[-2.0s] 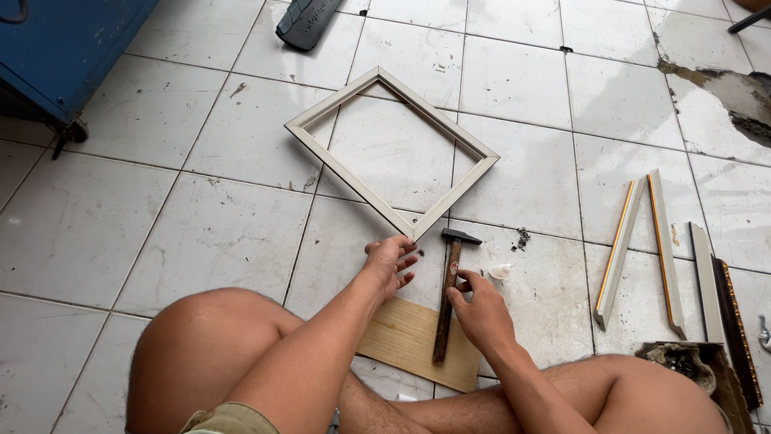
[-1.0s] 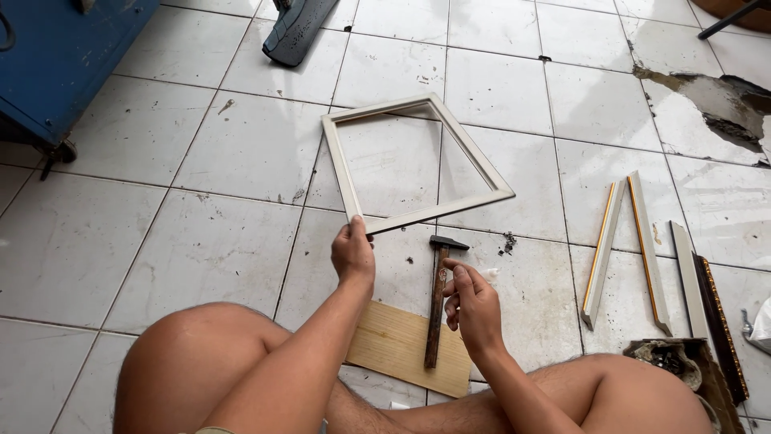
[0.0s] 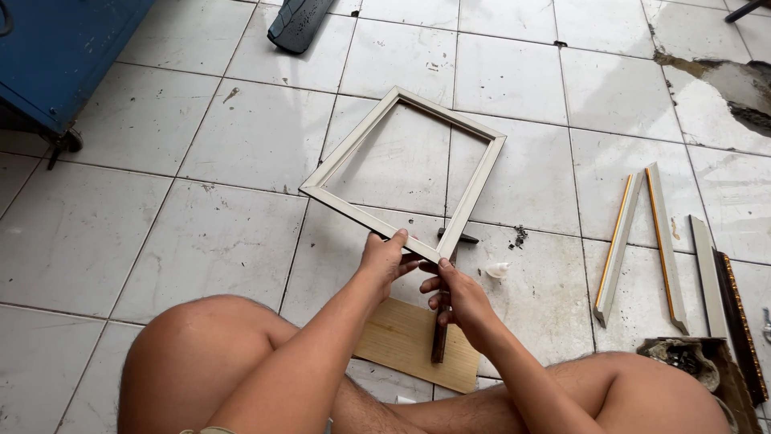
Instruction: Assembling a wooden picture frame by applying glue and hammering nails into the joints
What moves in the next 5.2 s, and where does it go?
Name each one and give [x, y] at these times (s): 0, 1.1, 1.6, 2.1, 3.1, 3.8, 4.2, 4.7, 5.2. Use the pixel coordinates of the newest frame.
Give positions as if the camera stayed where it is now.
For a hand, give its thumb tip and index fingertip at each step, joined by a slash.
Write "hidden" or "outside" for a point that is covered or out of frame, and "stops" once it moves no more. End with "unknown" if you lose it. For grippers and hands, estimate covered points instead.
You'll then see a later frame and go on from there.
light wooden picture frame: [410, 172] [399, 152] stops
wooden-handled hammer: [445, 297] [445, 297] [445, 297] [445, 297] [445, 297] [445, 297] [445, 297] [455, 293] [470, 266]
small metal nail: hidden hidden hidden [529, 223] [427, 211] [404, 228] [403, 230] [405, 241] [405, 241]
left hand: [399, 234]/[385, 235] [428, 277]/[408, 238] [431, 277]/[409, 243] [431, 277]/[408, 242] [439, 300]/[415, 276] [441, 302]/[417, 275] [440, 304]/[417, 276] [428, 310]/[421, 284] [420, 320]/[407, 285]
right hand: [444, 259]/[426, 269] [568, 229]/[568, 225] [531, 233]/[526, 228] [530, 232]/[527, 231] [431, 219]/[423, 207] [411, 234]/[403, 207] [410, 234]/[404, 205] [440, 288]/[457, 253] [456, 278]/[469, 251]

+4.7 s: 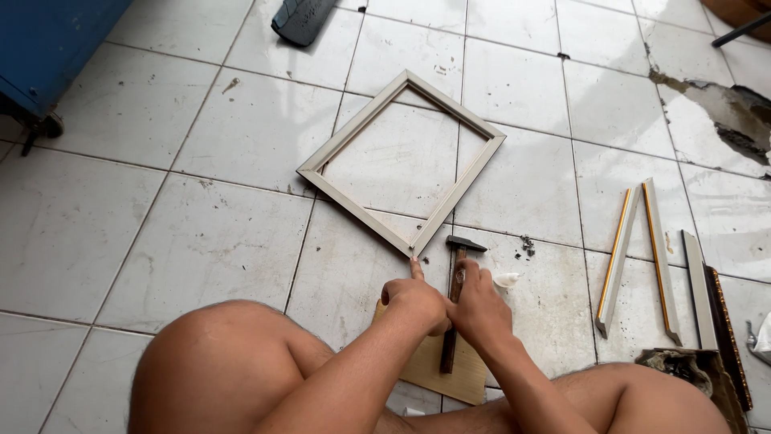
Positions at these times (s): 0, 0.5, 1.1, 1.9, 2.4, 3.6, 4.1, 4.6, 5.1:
wooden-handled hammer: [454, 301] [475, 277] [454, 285] [441, 287] [444, 282] [464, 296] stops
left hand: [432, 319]/[423, 292] [425, 329]/[410, 292] [425, 325]/[405, 286] [415, 328]/[408, 283] [417, 329]/[408, 279] [438, 316]/[411, 292] [443, 302]/[420, 275] [447, 298]/[424, 273] [451, 300]/[421, 276]
right hand: [444, 297]/[461, 262] [467, 290]/[478, 262] [455, 308]/[451, 265] [445, 312]/[435, 272] [450, 308]/[443, 268] [458, 306]/[471, 283] [548, 256]/[547, 255] [534, 239]/[539, 240] [532, 234]/[539, 239]

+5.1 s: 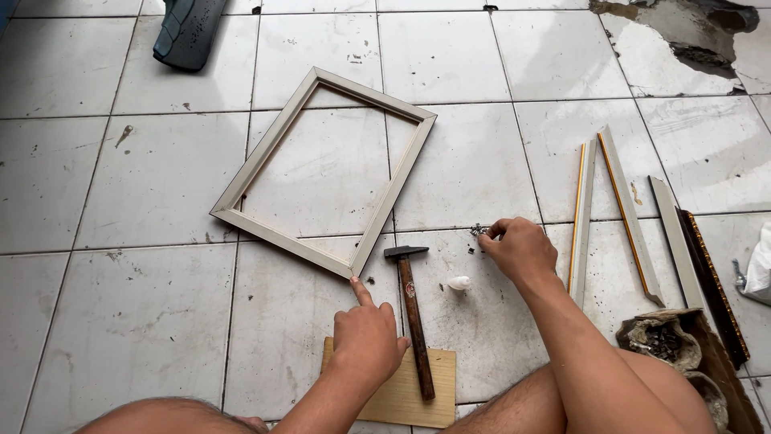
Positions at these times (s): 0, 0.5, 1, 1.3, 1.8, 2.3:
small metal nail: [483, 234] [496, 202] [342, 266] [342, 274] stops
left hand: [403, 338]/[366, 316] [406, 342]/[372, 315] [412, 350]/[385, 316] [394, 366]/[375, 327] stops
right hand: [482, 239]/[492, 242] [492, 200]/[499, 207] [349, 270]/[338, 263] [353, 287]/[341, 277] [354, 279]/[336, 242] [353, 280]/[337, 242]

